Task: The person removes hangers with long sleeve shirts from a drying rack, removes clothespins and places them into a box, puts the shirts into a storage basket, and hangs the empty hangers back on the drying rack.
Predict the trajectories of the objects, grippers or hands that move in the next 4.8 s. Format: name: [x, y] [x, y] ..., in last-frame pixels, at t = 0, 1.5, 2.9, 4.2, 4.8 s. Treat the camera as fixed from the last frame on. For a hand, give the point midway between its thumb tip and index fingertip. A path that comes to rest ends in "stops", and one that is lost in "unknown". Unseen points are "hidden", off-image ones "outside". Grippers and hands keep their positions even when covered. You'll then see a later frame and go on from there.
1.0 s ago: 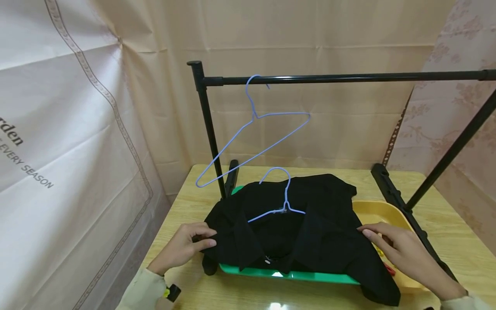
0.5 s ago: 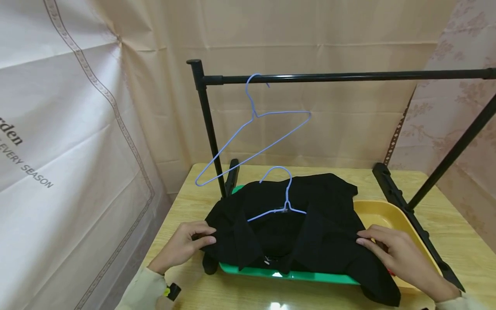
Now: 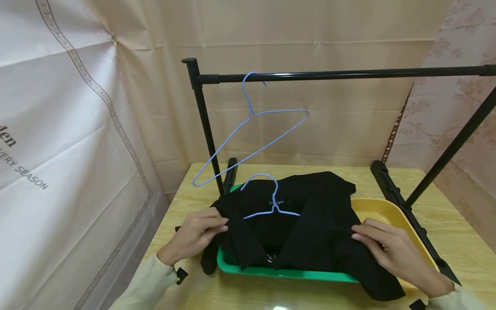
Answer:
blue wire hanger: [274, 213] [248, 205] stops
left hand: [229, 226] [229, 205] stops
right hand: [355, 236] [359, 228] [335, 222] [337, 222] [339, 235]

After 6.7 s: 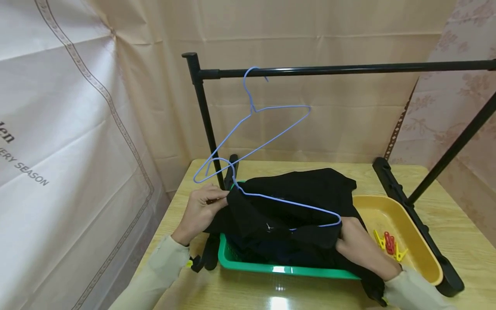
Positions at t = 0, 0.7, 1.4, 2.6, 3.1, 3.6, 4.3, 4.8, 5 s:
blue wire hanger: [250, 199] [255, 200] [256, 200] [261, 204] [270, 201] [285, 199] [296, 196] [302, 195] [303, 195]
left hand: [233, 197] [238, 198] [239, 198] [243, 203] [240, 206] [235, 210] [228, 211] stops
right hand: [325, 232] [328, 229] [340, 221] [327, 216] [343, 215] [359, 213] [367, 212] [375, 214] [376, 215]

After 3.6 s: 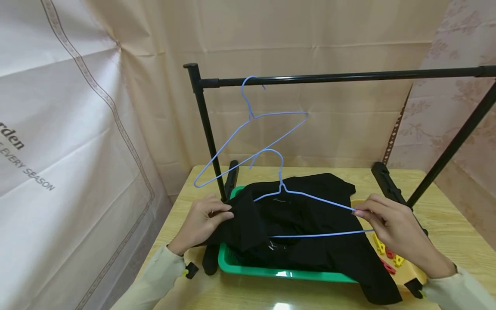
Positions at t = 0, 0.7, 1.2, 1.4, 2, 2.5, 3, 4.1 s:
blue wire hanger: [283, 201] [294, 199] [300, 198] [300, 198] [307, 197] [314, 196] [316, 197] [338, 193]
left hand: [235, 213] [228, 214] [226, 215] [225, 215] [224, 216] [224, 218] [231, 222] [215, 258]
right hand: [355, 215] [363, 214] [371, 216] [372, 217] [375, 215] [380, 216] [384, 217] [412, 219]

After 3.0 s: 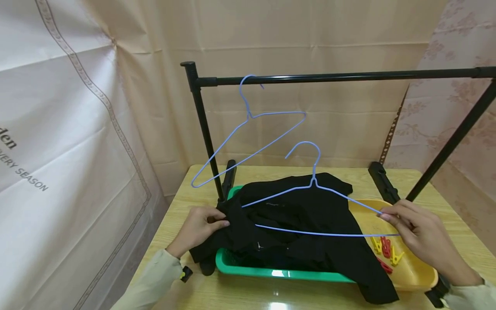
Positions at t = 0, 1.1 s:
blue wire hanger: [314, 197] [336, 193]
left hand: [229, 222] [212, 259]
right hand: [382, 217] [409, 219]

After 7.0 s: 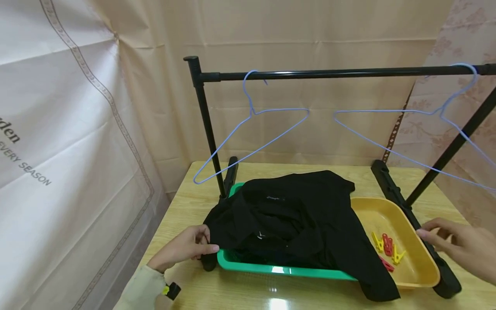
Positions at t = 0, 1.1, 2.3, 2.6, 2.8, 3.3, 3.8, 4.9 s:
left hand: [214, 246] [212, 245] [255, 252] [256, 254] [253, 234] [241, 189] [249, 185] [232, 228]
right hand: [417, 228] [372, 248] [321, 251] [327, 255] [337, 245] [344, 201] [339, 190] [328, 259]

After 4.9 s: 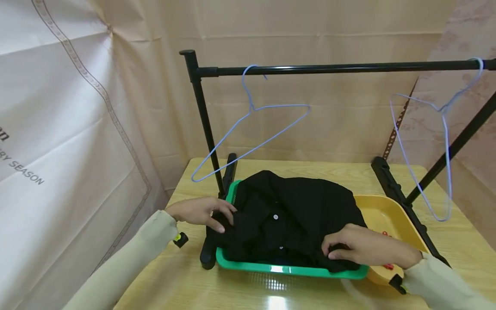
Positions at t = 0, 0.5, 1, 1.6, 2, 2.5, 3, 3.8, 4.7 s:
left hand: [230, 227] [253, 224] [242, 238] [242, 205] [248, 176] [255, 181] [246, 178] [240, 225] [244, 217]
right hand: [328, 258] [320, 266] [319, 267] [320, 246] [332, 207] [341, 204] [348, 183] [331, 264] [329, 252]

